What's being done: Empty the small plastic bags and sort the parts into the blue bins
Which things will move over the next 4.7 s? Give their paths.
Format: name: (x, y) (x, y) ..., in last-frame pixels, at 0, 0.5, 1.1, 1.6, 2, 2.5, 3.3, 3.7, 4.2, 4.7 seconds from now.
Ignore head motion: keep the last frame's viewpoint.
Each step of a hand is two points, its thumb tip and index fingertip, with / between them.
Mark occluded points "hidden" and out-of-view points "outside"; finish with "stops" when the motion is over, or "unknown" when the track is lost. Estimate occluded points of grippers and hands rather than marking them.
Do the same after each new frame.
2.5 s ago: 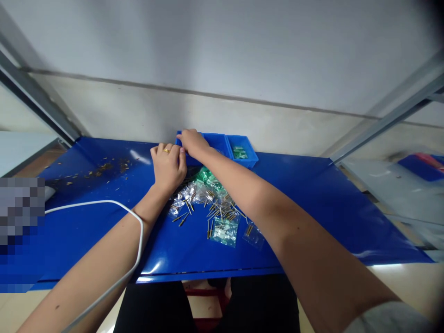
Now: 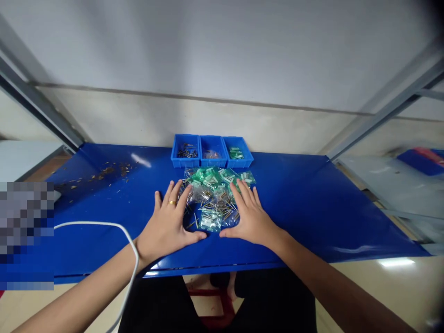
pile of small parts bags and screws: (212, 196) (213, 185) (218, 187) (223, 198) stops
clear bag of screws: hidden hidden (227, 176) (226, 176) (226, 176) (227, 177) (227, 181) (224, 187) (225, 182) (222, 166)
flat bag of green wall plugs: (210, 219) (209, 199) (209, 204) (208, 210) (207, 216) stops
left hand: (206, 233)/(194, 185) (216, 201)/(208, 179) (210, 191)/(207, 183) (218, 190)/(218, 179) (223, 180)/(221, 166) (228, 184)/(220, 172) (227, 180)/(222, 181) (224, 179)/(223, 183) (226, 180)/(218, 176) (219, 171)/(218, 165)
right hand: (219, 232)/(226, 182) (213, 193)/(214, 187) (227, 174)/(219, 179) unknown

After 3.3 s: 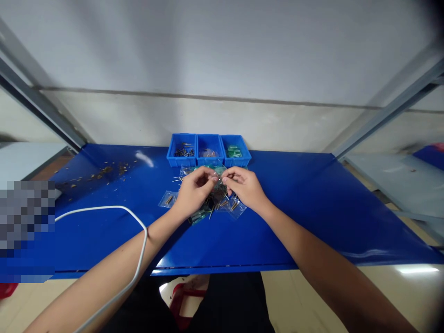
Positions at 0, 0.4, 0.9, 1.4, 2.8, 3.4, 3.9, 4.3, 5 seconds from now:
clear bag of screws: (219, 179) (216, 185) (217, 181) (215, 164) (209, 153) stops
clear bag of screws: hidden hidden hidden (222, 188) (218, 175) (220, 180) stops
left hand: (220, 178)/(216, 180) (216, 177)/(217, 181) (219, 179)/(211, 175) (212, 169)/(213, 163) (221, 178)/(214, 168) (223, 178)/(220, 178) (222, 179)/(220, 178) (222, 175)/(221, 179) (220, 178)/(217, 177)
right hand: (217, 178)/(222, 180) (221, 175)/(221, 178) (219, 183)/(224, 181) (225, 177)/(223, 178) (217, 180)/(222, 180) (218, 180)/(224, 182) (218, 178)/(223, 179) (223, 170)/(223, 177) (218, 180)/(224, 181)

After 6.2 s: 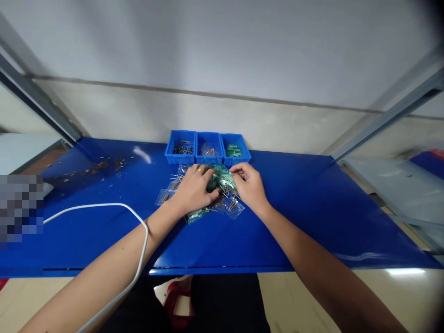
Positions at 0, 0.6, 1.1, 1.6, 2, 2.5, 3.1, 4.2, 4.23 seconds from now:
left hand: (218, 190)/(219, 175) (222, 202)/(226, 194) (227, 202)/(230, 183) (235, 200)/(228, 181) (229, 193)/(228, 185) (227, 187)/(229, 189) (223, 174)/(225, 178) (217, 163)/(222, 166) (219, 166)/(225, 169)
right hand: (230, 173)/(229, 173) (229, 184)/(226, 176) (234, 186)/(229, 172) (234, 181)/(230, 176) (236, 180)/(232, 179) (238, 177)/(238, 179) (236, 177)/(229, 176) (231, 162)/(222, 172) (230, 162)/(222, 172)

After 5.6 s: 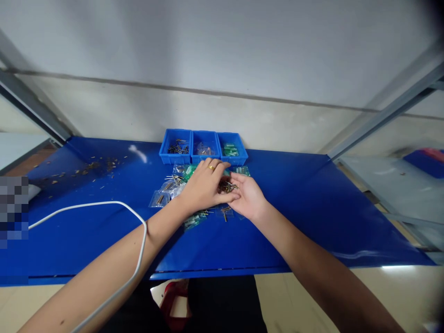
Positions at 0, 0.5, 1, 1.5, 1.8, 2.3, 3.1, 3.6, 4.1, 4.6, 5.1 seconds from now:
handful of metal screws: (226, 186) (228, 186) (233, 182) (238, 177) (227, 155) (206, 152) (178, 148) stops
bag of green wall plugs: hidden hidden hidden hidden hidden hidden (224, 173) (229, 171) (220, 171) (219, 169) (216, 169)
left hand: (239, 194)/(231, 169) (233, 196)/(229, 184) (233, 191)/(229, 185) (250, 215)/(252, 209) (250, 217)/(238, 222) (244, 213)/(237, 217) (244, 207)/(234, 210) (232, 188)/(225, 197) (211, 170)/(211, 173) (215, 165)/(209, 169) (206, 165)/(205, 168)

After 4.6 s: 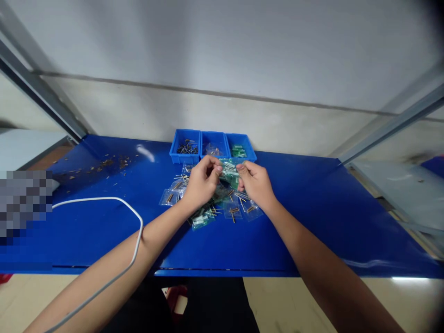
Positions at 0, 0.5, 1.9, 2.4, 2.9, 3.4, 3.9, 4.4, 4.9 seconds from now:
bag of green wall plugs: (229, 170) (226, 171) (235, 159) (239, 151) stops
bag of green wall plugs: hidden hidden hidden (230, 178) (230, 176) (230, 168) stops
left hand: (225, 166)/(219, 170) (216, 165)/(214, 169) (217, 172)/(220, 170) (225, 184)/(230, 178) (227, 188)/(229, 188) (221, 172)/(229, 170) (223, 172)/(222, 162) (226, 172)/(223, 173) (227, 173)/(223, 171)
right hand: (233, 161)/(243, 180) (231, 168)/(236, 175) (240, 161)/(239, 159) (246, 162)/(243, 162) (240, 168)/(236, 168) (233, 167)/(234, 161) (230, 166)/(237, 171) (232, 167)/(233, 170) (229, 170)/(233, 168)

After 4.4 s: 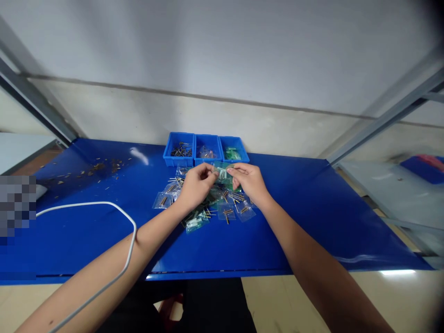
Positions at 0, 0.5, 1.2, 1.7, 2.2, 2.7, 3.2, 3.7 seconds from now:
bag of green wall plugs: (221, 173) (222, 170) (222, 171) (232, 153) stops
bag of green wall plugs: hidden hidden hidden (231, 180) (226, 179) (223, 177) (220, 170) (220, 170)
left hand: (219, 174)/(216, 175) (220, 175)/(216, 173) (217, 176)/(217, 173) (215, 179)/(221, 177) (215, 180)/(222, 171) (217, 182)/(224, 164) (217, 177)/(218, 158) (219, 180)/(216, 160)
right hand: (225, 169)/(226, 172) (222, 172)/(226, 170) (223, 176)/(225, 175) (239, 159)/(239, 150) (224, 182)/(216, 176) (224, 182)/(215, 180) (225, 168)/(225, 171) (221, 170)/(225, 173)

